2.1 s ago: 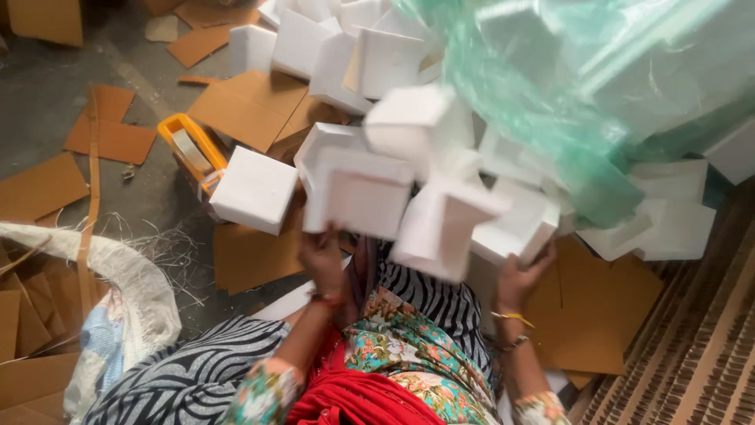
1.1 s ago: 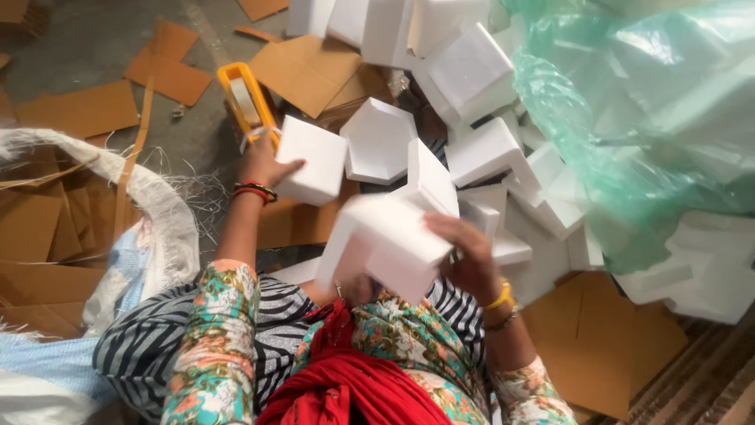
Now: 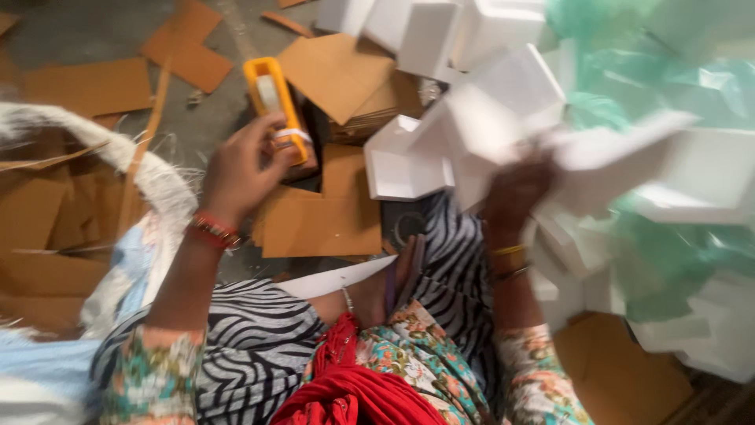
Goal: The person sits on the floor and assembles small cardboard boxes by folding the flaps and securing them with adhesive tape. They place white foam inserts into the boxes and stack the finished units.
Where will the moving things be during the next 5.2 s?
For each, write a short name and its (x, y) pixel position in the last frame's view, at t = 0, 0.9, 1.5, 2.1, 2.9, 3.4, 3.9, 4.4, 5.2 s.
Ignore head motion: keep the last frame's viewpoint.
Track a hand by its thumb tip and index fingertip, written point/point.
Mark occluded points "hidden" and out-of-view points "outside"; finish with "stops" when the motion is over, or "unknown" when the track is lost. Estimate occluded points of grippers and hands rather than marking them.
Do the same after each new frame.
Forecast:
white foam corner piece: hidden (352, 217) (328, 220) (318, 208) (330, 216) (329, 251) (312, 202) (301, 200) (322, 201)
L-shaped cardboard sheet: (336, 74) (336, 74) (336, 74) (336, 74) (336, 83) (300, 197) (301, 216) (325, 202) (318, 229)
L-shaped cardboard sheet: (324, 215) (319, 213) (307, 219) (340, 170) stops
white foam corner piece: (613, 159) (600, 181) stops
left hand: (295, 155)/(282, 125) (281, 227)/(267, 211) (283, 211)/(282, 205) (317, 206)/(302, 173) (311, 216)/(304, 179) (318, 212)/(313, 196) (308, 210)/(305, 189) (298, 204)/(299, 187) (301, 216)/(295, 180)
right hand: (482, 177)/(505, 159) (366, 195)/(338, 193) (340, 205)/(321, 175) (322, 200)/(314, 167) (349, 128)/(340, 95) (339, 226)/(320, 215) (334, 256)/(308, 224) (332, 256)/(304, 230) (358, 260)/(357, 258)

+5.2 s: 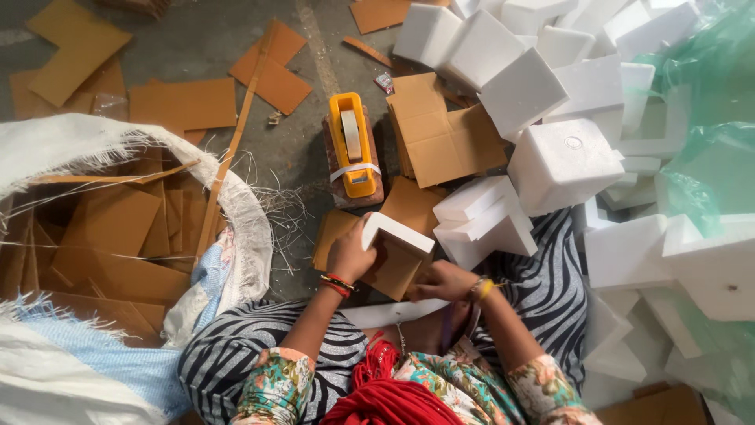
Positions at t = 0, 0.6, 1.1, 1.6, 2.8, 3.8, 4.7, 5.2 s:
white foam corner piece: (395, 234) (380, 253) (383, 254) (356, 225) (357, 215) (354, 219) (359, 217) (367, 214)
L-shaped cardboard sheet: (394, 264) (375, 287) (375, 281) (355, 258) (350, 253) (342, 262) (341, 257) (356, 256)
L-shaped cardboard sheet: (410, 203) (412, 213) (401, 234) (357, 213) hidden hidden hidden hidden
left hand: (374, 246)/(371, 210) (356, 268)/(355, 226) (353, 264)/(358, 219) (362, 233)/(352, 208) (339, 231)/(353, 206) (349, 232)/(348, 206) (353, 230)/(356, 207) (350, 230)/(361, 206)
right hand: (420, 292)/(417, 288) (449, 221)/(448, 207) (439, 239)/(419, 243) (382, 205)/(374, 214) (371, 191)/(373, 198) (369, 203)/(364, 195) (381, 231)/(389, 240) (369, 188)/(366, 195)

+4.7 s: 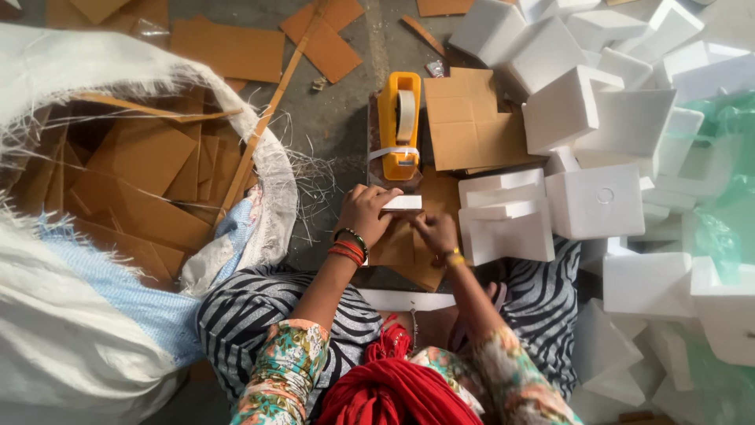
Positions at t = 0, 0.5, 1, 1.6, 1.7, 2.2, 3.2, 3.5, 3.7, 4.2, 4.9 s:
white foam corner piece: (399, 203) (400, 202) (426, 230) (400, 203) (402, 204) (408, 188) (446, 203) (448, 186) (452, 181) (454, 173) (460, 191)
L-shaped cardboard sheet: (392, 240) (393, 239) (410, 257) (392, 241) (392, 240) (410, 240) (430, 231) (451, 217) (457, 217) (460, 212) hidden
L-shaped cardboard sheet: hidden hidden (424, 208) hidden hidden hidden hidden hidden hidden hidden (446, 217)
left hand: (389, 215)/(399, 193) (385, 214)/(402, 192) (397, 227)/(423, 218) (399, 212)/(400, 190) (399, 213)/(401, 192) (394, 194)/(401, 175) (419, 198)/(434, 189) (419, 191)/(427, 172) (422, 187)/(422, 167) (428, 189)/(419, 163) (434, 178)/(414, 147)
right hand: (410, 221)/(414, 231) (404, 176)/(397, 182) (445, 211)/(429, 210) (415, 178)/(412, 165) (414, 150)/(412, 150) (417, 197)/(422, 208) (448, 183)/(436, 173) (476, 174)/(453, 171) (464, 174)/(446, 173) (464, 179)/(451, 168) (473, 183)/(471, 165)

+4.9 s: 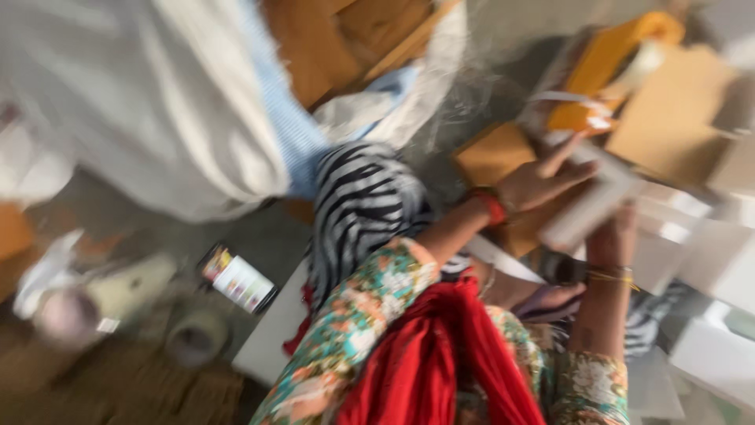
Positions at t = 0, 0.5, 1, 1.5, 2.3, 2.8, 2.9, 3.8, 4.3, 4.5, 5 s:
white foam corner piece: (590, 203) (524, 166) (525, 176) (539, 173) (671, 258) hidden hidden hidden hidden hidden hidden
L-shaped cardboard sheet: (554, 218) (541, 212) (537, 223) (548, 224) (659, 259) hidden hidden hidden hidden hidden hidden
white foam corner piece: outside outside outside outside outside (751, 184) outside (539, 225) stops
L-shaped cardboard sheet: (670, 118) (670, 118) (670, 118) (670, 118) (670, 118) (670, 118) (670, 118) (670, 118) (670, 118) (670, 118) (664, 143)
L-shaped cardboard sheet: (596, 214) (596, 214) (596, 214) (596, 214) (596, 214) (596, 214) (596, 214) (596, 214) (508, 178) (569, 183) (569, 183)
left hand: (586, 176)/(583, 131) (532, 174)/(536, 158) (541, 185)/(538, 165) (544, 216)/(564, 177) (506, 256)/(516, 233) (507, 218)/(509, 206) (504, 215)/(505, 205) (446, 195)/(466, 148) (476, 177)/(479, 146) (513, 208)/(521, 173) (512, 208)/(552, 170)
right hand: (604, 203)/(611, 184) (587, 132)/(586, 138) (549, 188)/(571, 175) (591, 163)/(572, 165) (699, 261)/(705, 250) (752, 206)/outside outside (560, 224)/(581, 193) (566, 242)/(588, 227) (558, 232)/(584, 215) (580, 170)/(629, 128)

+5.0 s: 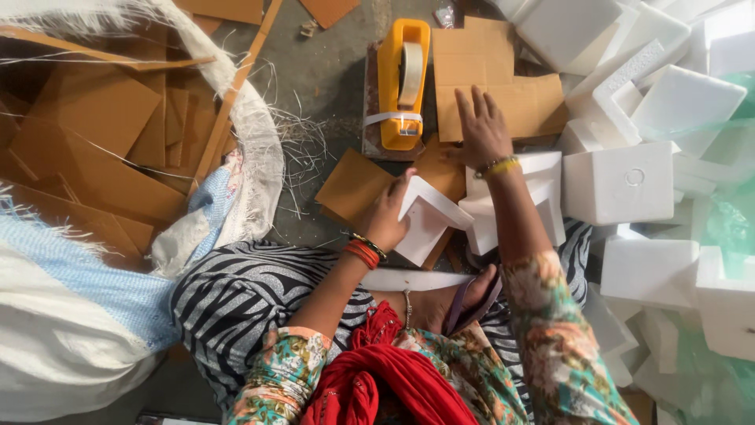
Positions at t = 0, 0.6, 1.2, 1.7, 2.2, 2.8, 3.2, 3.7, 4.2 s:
white foam corner piece: (429, 218) (414, 188) hidden hidden (428, 190) (438, 195) (435, 210) (424, 222) (398, 181)
L-shaped cardboard sheet: (493, 89) (491, 178) (445, 225) (443, 219) (430, 236) (424, 218) (423, 240) (415, 246) (397, 218)
L-shaped cardboard sheet: (439, 169) (439, 169) (439, 169) (439, 169) (439, 169) (439, 169) (449, 170) (436, 205) hidden
left hand: (403, 215)/(411, 166) (407, 215)/(408, 178) (403, 210)/(394, 199) (404, 208)/(394, 198) (422, 198)/(418, 168) (418, 212)/(410, 167) (405, 223)/(415, 178) (396, 234)/(406, 188) (399, 190)/(399, 168)
right hand: (438, 151)/(452, 96) (535, 212)/(566, 191) (477, 275)/(463, 250) (455, 261)/(429, 227) (440, 262)/(421, 237) (421, 278)/(410, 230) (463, 235)/(469, 222) (463, 229)/(453, 224) (430, 135)/(423, 137)

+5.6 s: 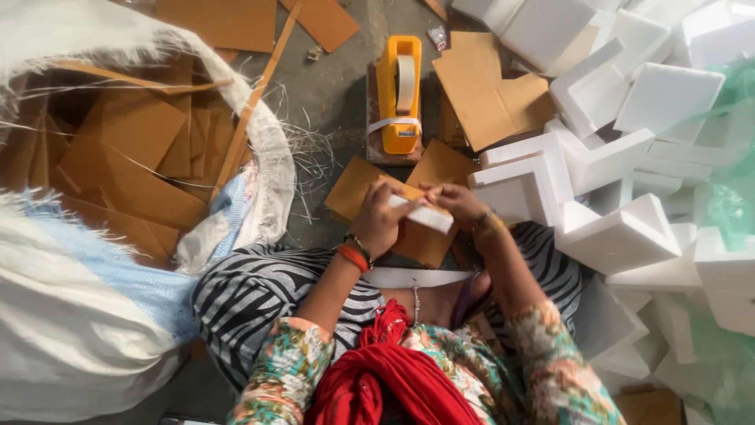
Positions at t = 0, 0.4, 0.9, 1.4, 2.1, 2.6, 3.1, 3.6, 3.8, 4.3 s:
white foam corner piece: (422, 215) (390, 140) (399, 188) (411, 181) (417, 182) (437, 219) (394, 176) (405, 176) stops
L-shaped cardboard sheet: (419, 240) (398, 178) (400, 223) (401, 219) (409, 222) (419, 240) (381, 219) (396, 219) stops
left hand: (396, 205)/(422, 195) (347, 181)/(350, 155) (404, 199)/(402, 175) (396, 181)/(405, 167) (395, 188)/(405, 167) (410, 211)/(424, 202) (387, 186)/(386, 158) (388, 186)/(398, 163) (392, 181)/(394, 157) (383, 186)/(400, 162)
right hand: (430, 188)/(422, 185) (433, 198)/(437, 181) (431, 197)/(428, 179) (419, 158)/(424, 174) (410, 149)/(407, 156) (448, 193)/(438, 177) (412, 192)/(412, 169) (412, 129)/(411, 136) (415, 186)/(414, 198) (408, 151)/(398, 150)

